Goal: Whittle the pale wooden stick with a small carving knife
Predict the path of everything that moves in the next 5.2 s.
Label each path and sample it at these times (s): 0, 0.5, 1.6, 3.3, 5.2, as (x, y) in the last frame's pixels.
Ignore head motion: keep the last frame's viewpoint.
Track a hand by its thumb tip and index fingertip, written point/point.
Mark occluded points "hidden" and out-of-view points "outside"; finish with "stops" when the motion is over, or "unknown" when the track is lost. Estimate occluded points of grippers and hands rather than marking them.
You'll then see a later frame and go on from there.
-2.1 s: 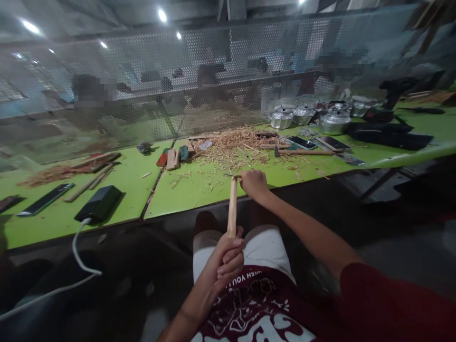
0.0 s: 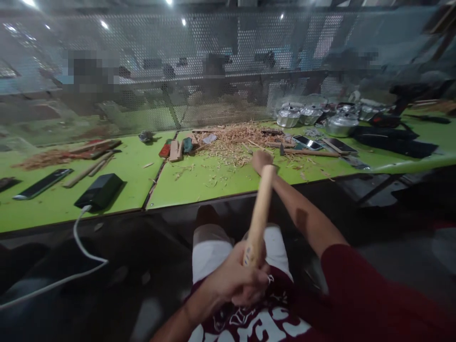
pale wooden stick: (259, 220) (231, 210) (227, 208) (202, 200) (223, 192)
small carving knife: hidden (237, 191) (253, 163) (232, 144) hidden
left hand: (261, 272)/(251, 258) (242, 238)/(240, 232) (235, 240)/(239, 228) (209, 248)/(211, 230) (226, 216)/(222, 210)

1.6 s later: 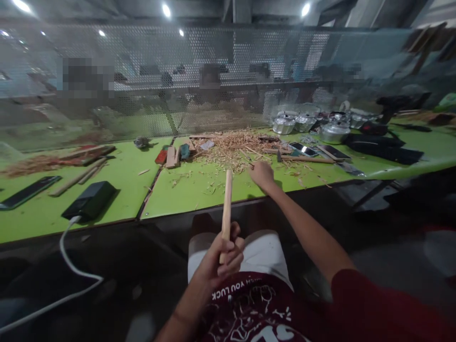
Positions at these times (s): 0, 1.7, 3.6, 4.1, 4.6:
pale wooden stick: (227, 213) (201, 206) (222, 197) (220, 201) (225, 209)
small carving knife: (252, 166) (230, 148) hidden (242, 159) hidden
left hand: (236, 246)/(240, 234) (210, 256)/(211, 237) (226, 221)/(222, 215) (224, 239)/(222, 229) (238, 254)/(236, 235)
right hand: (252, 167)/(254, 171) (231, 146)/(242, 155) unknown

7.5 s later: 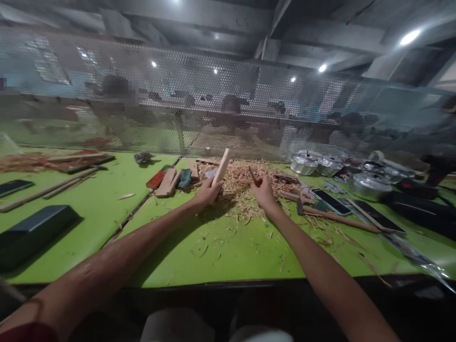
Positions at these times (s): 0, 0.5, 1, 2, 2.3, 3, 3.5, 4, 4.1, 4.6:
pale wooden stick: (220, 171) (224, 172) (208, 173) (206, 175) (214, 169) (240, 186) (276, 166) (260, 168) (250, 172) (246, 181)
small carving knife: (254, 178) hidden hidden (244, 205) stops
left hand: (226, 181)/(223, 184) (219, 186)/(217, 182) (216, 171)/(206, 169) (216, 168)/(211, 173) (219, 175)/(215, 177) (235, 197)/(238, 195) (225, 190)/(228, 190) (226, 193)/(227, 196) (228, 195)/(229, 198) (230, 197)/(229, 201)

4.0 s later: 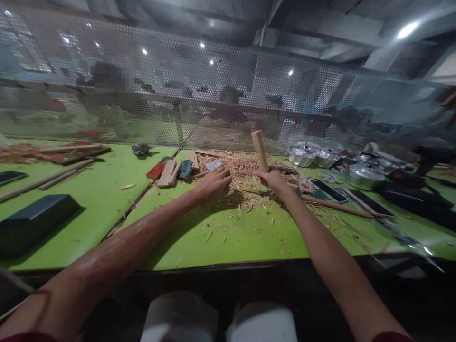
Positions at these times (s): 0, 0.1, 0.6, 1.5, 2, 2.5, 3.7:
pale wooden stick: (261, 159) (252, 163) (247, 172) (247, 178) (249, 175) (248, 176) (259, 173)
left hand: (228, 184)/(229, 187) (230, 186)/(231, 188) (232, 188)/(231, 191) (233, 191)/(252, 184) (231, 188)/(252, 179) (231, 189)/(250, 182) (235, 189)/(239, 169)
right hand: (252, 173)/(260, 178) (245, 177)/(254, 181) (246, 183)/(250, 186) (252, 179)/(249, 180) (268, 172)/(262, 165) (265, 171)/(261, 169) (269, 179)/(267, 168)

